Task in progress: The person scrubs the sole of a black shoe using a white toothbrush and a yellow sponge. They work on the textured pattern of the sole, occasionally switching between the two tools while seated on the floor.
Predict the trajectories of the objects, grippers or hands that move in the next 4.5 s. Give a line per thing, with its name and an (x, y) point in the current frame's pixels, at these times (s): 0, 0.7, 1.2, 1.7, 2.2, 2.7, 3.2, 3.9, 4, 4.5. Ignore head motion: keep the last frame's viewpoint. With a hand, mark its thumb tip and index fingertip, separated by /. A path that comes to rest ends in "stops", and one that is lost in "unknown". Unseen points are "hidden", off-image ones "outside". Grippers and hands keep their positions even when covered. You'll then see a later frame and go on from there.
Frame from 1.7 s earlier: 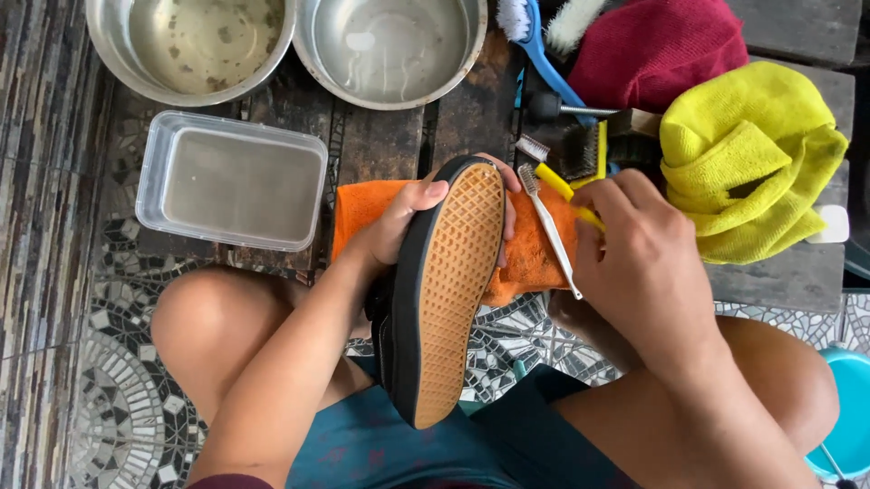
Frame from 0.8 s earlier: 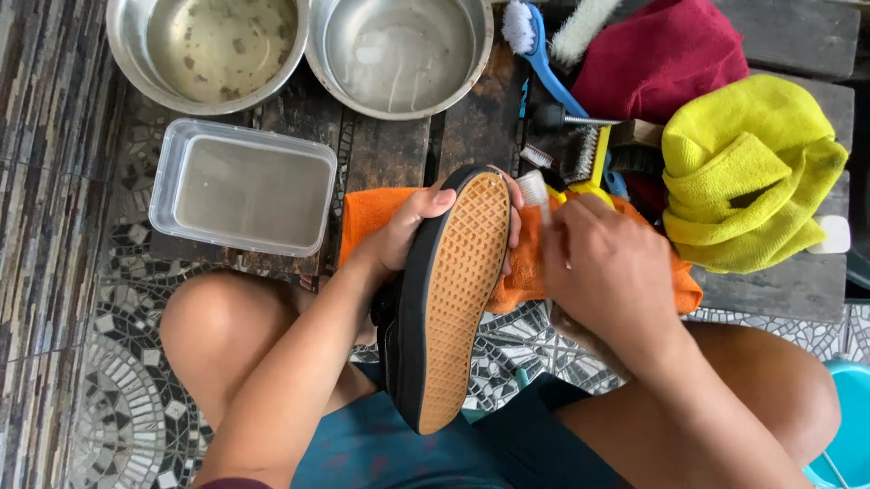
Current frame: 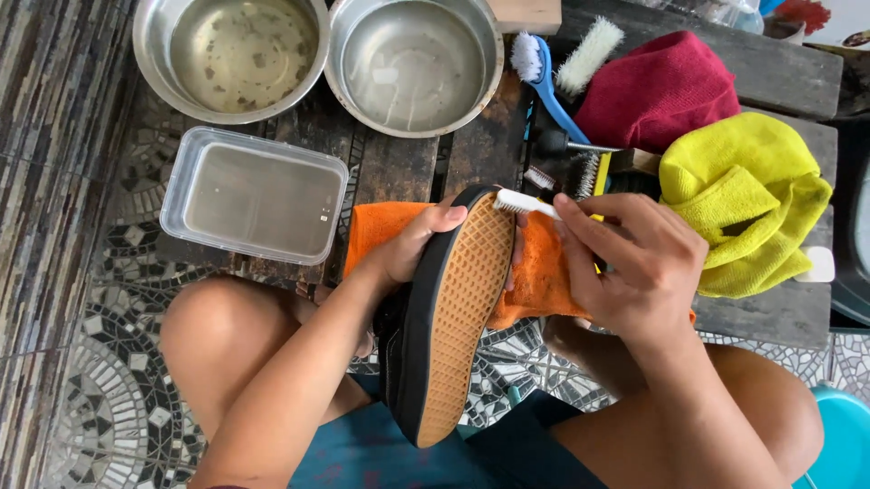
white toothbrush: (557, 213) (582, 214) (621, 195) (622, 190) (630, 184) (542, 213) (533, 226) (540, 209) (525, 226) (526, 230)
left hand: (467, 210)/(511, 226) (469, 209)/(518, 230) (466, 210)/(520, 227) (472, 214)/(518, 235) (462, 208)/(516, 220) (449, 201)/(518, 223) (451, 203)/(515, 225) (451, 206)/(520, 225) (453, 207)/(513, 229) (458, 205)/(510, 230)
right hand: (562, 209)/(555, 210) (583, 197)/(576, 216) (633, 188)/(606, 201) (635, 194)/(613, 203) (635, 193)/(618, 198) (531, 214)/(525, 196) (523, 212)/(533, 215) (516, 213)/(525, 220) (515, 215)/(529, 222) (512, 221)/(526, 226)

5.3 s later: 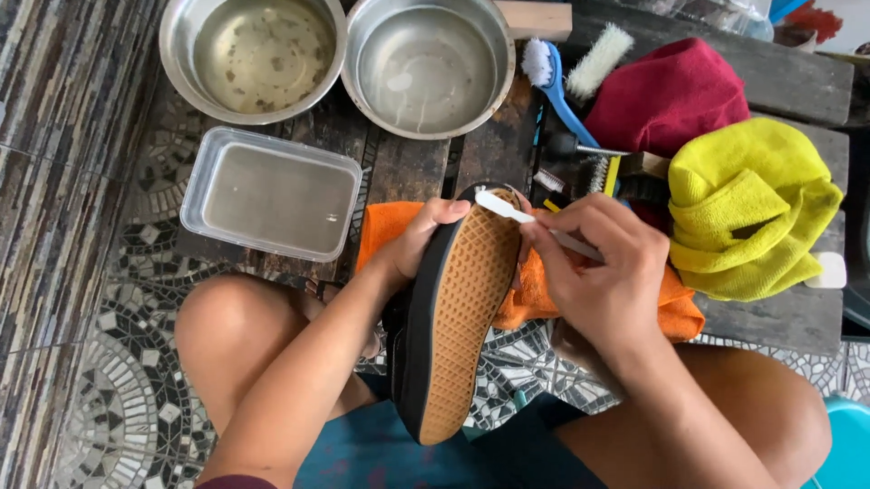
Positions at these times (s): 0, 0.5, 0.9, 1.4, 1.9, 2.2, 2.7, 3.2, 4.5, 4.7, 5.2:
white toothbrush: (541, 227) (540, 227) (536, 227) (534, 232) (536, 225) (537, 221) (556, 218) (551, 203) (565, 199) (599, 195) (574, 234)
left hand: (469, 203)/(522, 226) (471, 204)/(516, 229) (476, 205)/(525, 216) (468, 200)/(512, 209) (474, 195)/(522, 209) (473, 191)/(523, 203) (466, 191)/(542, 202) (471, 192)/(535, 195) (475, 195)/(543, 207) (468, 193)/(546, 211) (464, 203)/(540, 222)
right hand: (530, 217)/(543, 228) (528, 219)/(542, 225) (531, 225)/(534, 236) (526, 218)/(533, 224) (534, 209)/(542, 215) (530, 213)/(540, 213) (547, 220)/(558, 213) (550, 213)/(559, 205) (557, 200)/(565, 193) (588, 207)/(599, 196) (579, 229)/(600, 244)

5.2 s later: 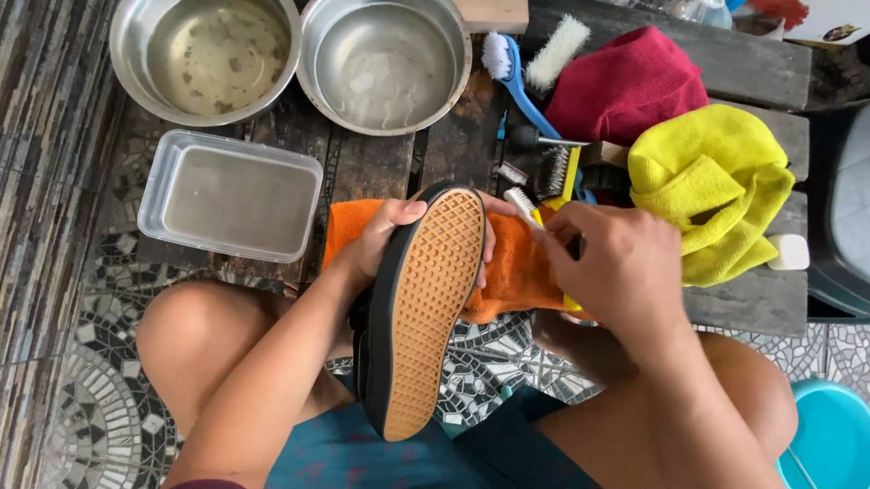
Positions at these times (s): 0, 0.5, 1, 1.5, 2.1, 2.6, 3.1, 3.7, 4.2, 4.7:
white toothbrush: (538, 228) (523, 261) stops
wide yellow scrub brush: (563, 186) (565, 200) (648, 127) (509, 155) (496, 183) (515, 182) (502, 179) (500, 182) (499, 180) (501, 174)
left hand: (418, 200)/(499, 217) (427, 207)/(501, 223) (424, 208)/(496, 225) (423, 206)/(491, 228) (452, 194)/(463, 218) (435, 192)/(480, 227) (434, 192)/(488, 233) (427, 198)/(489, 227) stops
right hand: (542, 222)/(562, 237) (548, 213)/(586, 217) (608, 164)/(629, 173) (542, 184)/(507, 143) (528, 139)/(535, 198) (521, 132)/(556, 196) (492, 145)/(540, 201) (488, 145)/(561, 197) (483, 135)/(566, 200) (481, 143)/(565, 198)

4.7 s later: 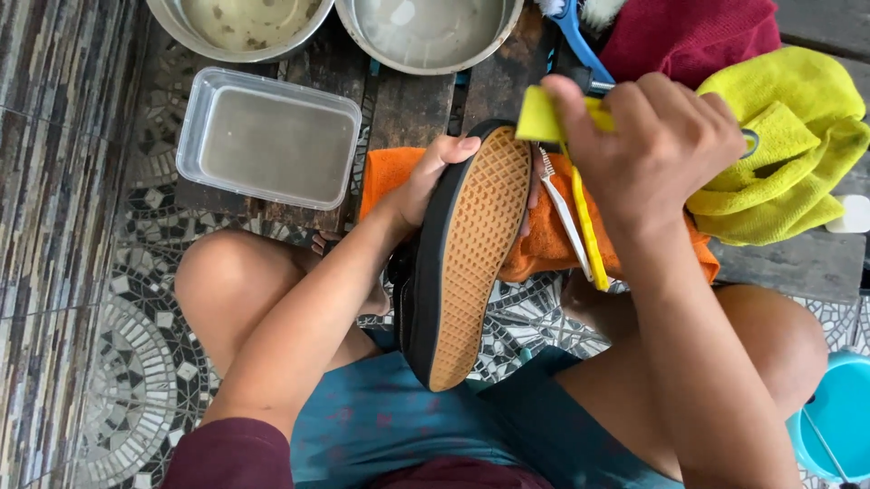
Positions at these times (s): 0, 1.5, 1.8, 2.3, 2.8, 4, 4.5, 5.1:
wide yellow scrub brush: (555, 117) (549, 125) (560, 119) (550, 127) (546, 127) (550, 127) (547, 141) (540, 132)
left hand: (478, 144)/(538, 172) (480, 139)/(534, 178) (482, 145)/(536, 176) (486, 141)/(532, 176) (488, 142)/(537, 179) (488, 143)/(539, 179) (485, 143)/(534, 186) (490, 134)/(528, 136)
right hand: (534, 83)/(620, 145) (525, 88)/(614, 148) (533, 83)/(615, 147) (528, 88)/(618, 155) (528, 79)/(620, 150) (556, 91)/(604, 147) (546, 157)/(574, 167) (539, 141)/(546, 160)

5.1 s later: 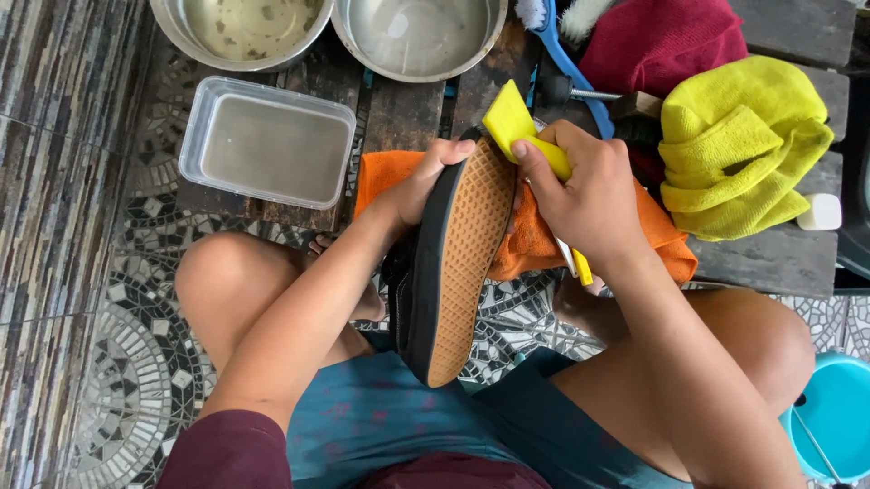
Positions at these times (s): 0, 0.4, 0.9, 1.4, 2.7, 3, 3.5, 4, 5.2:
wide yellow scrub brush: (522, 133) (521, 126) (535, 120) (518, 128) (550, 105) (518, 127) (526, 128) (535, 122) (525, 132)
left hand: (477, 137)/(514, 139) (474, 134)/(515, 143) (463, 135)/(516, 149) (470, 133)/(519, 160) (487, 149)/(523, 151) (479, 147)/(509, 149) (482, 145)/(521, 157) (480, 142)/(522, 161) (478, 134)/(504, 151)
right hand: (521, 141)/(529, 160) (523, 130)/(528, 155) (536, 127)/(543, 152) (518, 137)/(527, 161) (545, 121)/(549, 146) (519, 139)/(530, 161) (528, 140)/(538, 159) (537, 134)/(553, 155) (529, 143)/(541, 162)

